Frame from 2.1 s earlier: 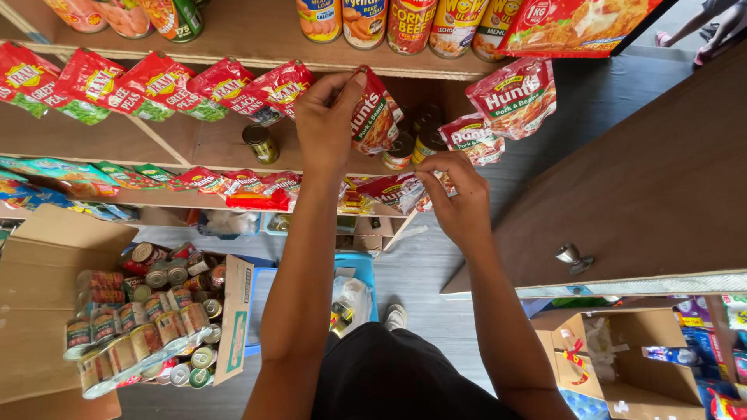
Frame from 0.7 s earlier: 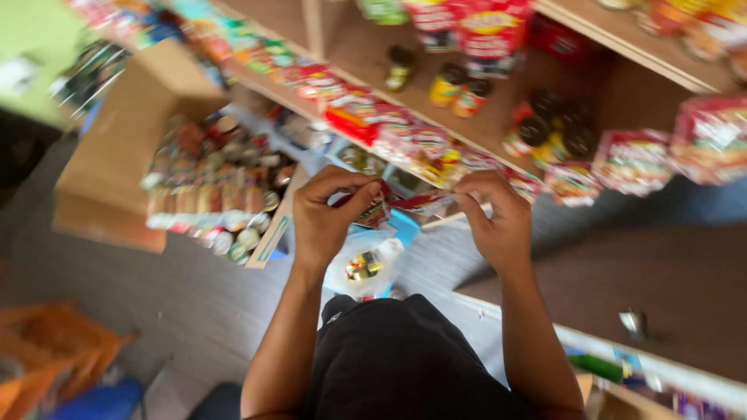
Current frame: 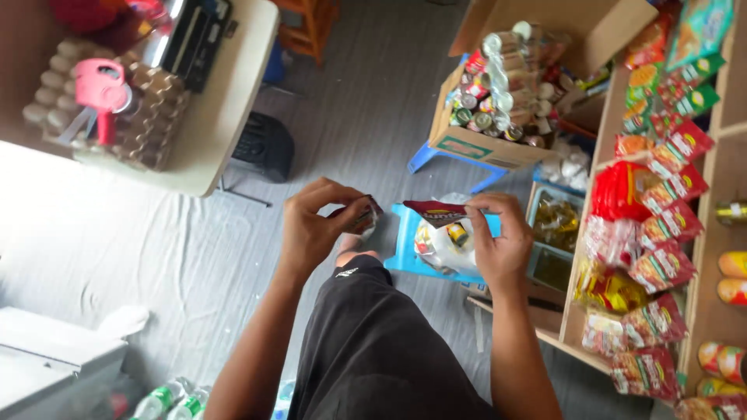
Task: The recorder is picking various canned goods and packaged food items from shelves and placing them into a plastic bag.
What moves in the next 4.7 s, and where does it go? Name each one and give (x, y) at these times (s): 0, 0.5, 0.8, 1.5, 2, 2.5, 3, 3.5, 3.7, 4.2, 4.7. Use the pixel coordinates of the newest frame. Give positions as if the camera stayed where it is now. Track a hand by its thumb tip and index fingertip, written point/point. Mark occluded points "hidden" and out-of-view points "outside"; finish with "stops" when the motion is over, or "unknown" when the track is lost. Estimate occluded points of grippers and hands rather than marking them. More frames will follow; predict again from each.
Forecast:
red Hunt's pork and beans pouch: (365, 215) (216, 190) (134, 150) (168, 91) (177, 119) (193, 137) stops
red Hunt's pork and beans pouch: (437, 212) (292, 162) (196, 115) (197, 65) (202, 85) (216, 97) stops
left hand: (360, 204)/(361, 196) (197, 192)/(192, 186) (122, 156)/(113, 148) (159, 93)/(153, 88) (185, 130)/(183, 124) (197, 151)/(194, 145) (201, 156)/(195, 149) (202, 158)/(195, 154) (201, 154)/(194, 149) (199, 151)/(195, 149) (194, 149)/(192, 146)
right hand: (470, 207)/(477, 204) (309, 150)/(311, 145) (210, 104)/(209, 99) (202, 63)/(203, 60) (212, 104)/(210, 98) (224, 121)/(220, 115) (226, 123)/(223, 119) (226, 117)/(223, 111) (222, 117)/(220, 111) stops

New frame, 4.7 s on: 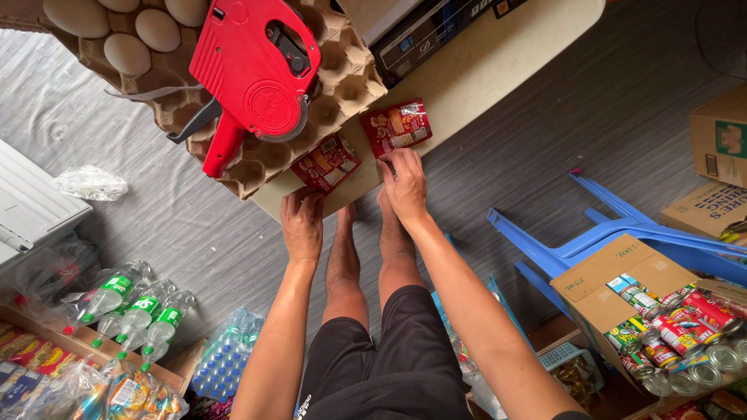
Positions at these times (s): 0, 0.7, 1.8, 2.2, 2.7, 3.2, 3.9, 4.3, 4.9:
red Hunt's pork and beans pouch: (327, 163) (327, 164) (323, 186) (320, 192) (314, 184) (290, 197) (132, 27) (126, 21) (192, 79)
red Hunt's pork and beans pouch: (396, 127) (398, 127) (394, 141) (391, 147) (383, 140) (370, 150) outside outside outside
left hand: (321, 200)/(320, 193) (323, 200)/(321, 192) (321, 220)/(319, 208) (317, 225)/(313, 220) (300, 218)/(303, 206) (266, 237)/(262, 229) (74, 80)/(43, 63) (51, 61)/(20, 45) (208, 134)/(199, 110)
right hand: (380, 162)/(384, 158) (381, 164)/(384, 157) (392, 180)/(392, 170) (394, 186)/(392, 176) (379, 178)/(377, 171) (393, 147)/(393, 143) outside (226, 18)/(213, 10) (226, 22)/(208, 9)

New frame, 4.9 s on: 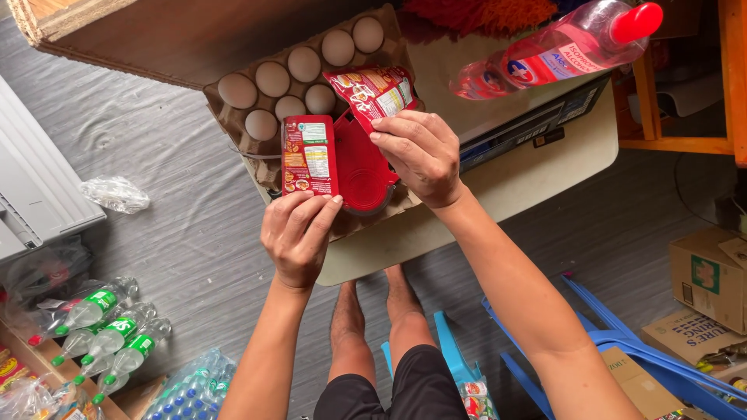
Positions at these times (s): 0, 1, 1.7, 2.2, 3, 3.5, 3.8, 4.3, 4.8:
red Hunt's pork and beans pouch: (309, 156) (304, 156) (304, 159) (299, 162) (314, 176) stops
red Hunt's pork and beans pouch: (375, 94) (367, 90) (368, 93) (367, 88) (393, 106) stops
left hand: (333, 211)/(338, 195) (331, 207)/(330, 195) (328, 219)/(339, 201) (329, 222)/(329, 205) (320, 242)/(313, 233) (331, 239)/(324, 236) (334, 236)/(330, 234) (400, 315)/(396, 303) outside
right hand: (377, 138)/(375, 132) (368, 127)/(368, 120) (370, 126)/(372, 109) (360, 130)/(370, 124) (378, 145)/(381, 142) (411, 217)/(414, 218) (452, 248)/(449, 249) (562, 349)/(553, 345) outside

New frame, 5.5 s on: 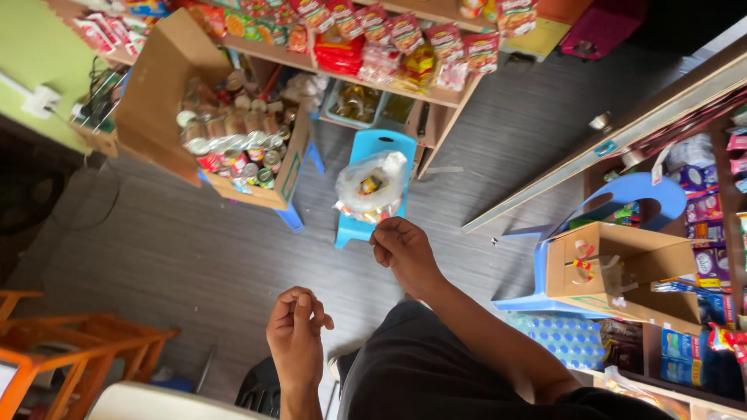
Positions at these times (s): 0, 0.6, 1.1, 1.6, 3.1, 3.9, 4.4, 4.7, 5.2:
left hand: (303, 298)/(309, 295) (371, 180)/(374, 175) (328, 115)/(334, 109) (340, 77)/(345, 75) (362, 49)/(368, 51) (416, 7)/(420, 13) outside (386, 6)/(401, 11) (391, 16)/(404, 22)
right hand: (380, 233)/(378, 232) (488, 60)/(484, 53) outside outside outside (422, 5)/outside outside outside outside

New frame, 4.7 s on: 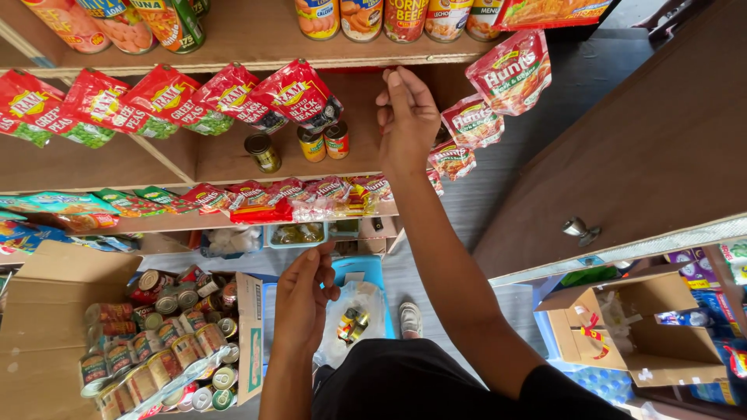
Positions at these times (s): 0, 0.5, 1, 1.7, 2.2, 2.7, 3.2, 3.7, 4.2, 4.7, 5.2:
small yellow can: (357, 318) (357, 318) (357, 318) (357, 318) (357, 318) (357, 318) (357, 318) (357, 318) (360, 321) (340, 305) (366, 260)
left hand: (313, 255)/(331, 245) (322, 259)/(339, 252) (328, 256)/(344, 250) (322, 263)/(336, 255) (320, 281)/(333, 274) (294, 298)/(302, 285) (344, 350)/(345, 340) (339, 356)/(327, 328) (335, 345)/(326, 326) (354, 321)/(339, 295) (389, 275)/(356, 231)
right hand: (396, 78)/(396, 70) (391, 70)/(394, 60) (390, 68)/(393, 58) (392, 64)/(398, 70) (394, 85)/(397, 90) (344, 190)/(342, 184) (362, 334)/(361, 332) (360, 329)/(351, 319) (364, 325)/(369, 316) (351, 309)/(350, 298) (383, 252)/(374, 247)

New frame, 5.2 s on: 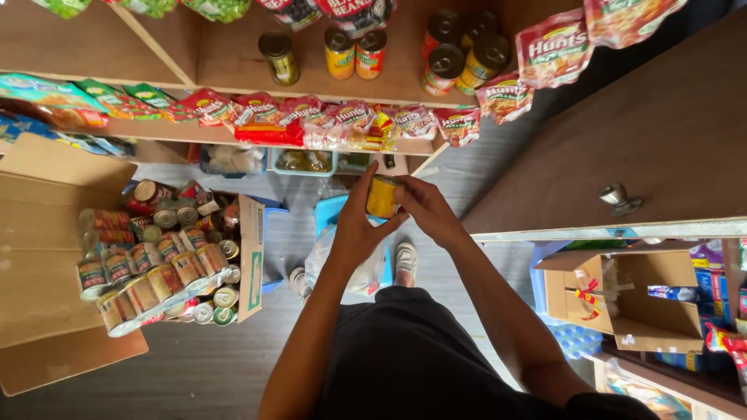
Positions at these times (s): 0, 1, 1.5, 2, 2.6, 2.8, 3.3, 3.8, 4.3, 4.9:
small yellow can: (383, 196) (374, 188) (399, 96) (404, 66) (404, 69) (406, 72) (407, 70) (404, 69) (404, 69) (442, 38)
left hand: (406, 216)/(376, 161) (388, 213)/(366, 158) (359, 200)/(339, 163) (350, 207)/(337, 179) (405, 101)/(409, 59) (398, 92)/(414, 48) (403, 85)/(408, 42) (368, 69)/(371, 11) (375, 76)/(389, 26) (443, 60)/(444, 6)
right hand: (399, 189)/(389, 181) (396, 182)/(382, 162) (393, 113)/(403, 67) (405, 82)/(407, 40) (388, 177)/(391, 151) (402, 198)/(404, 175) (402, 213)/(405, 189) (403, 219)/(405, 196) (410, 224)/(412, 202) (410, 222)/(412, 198)

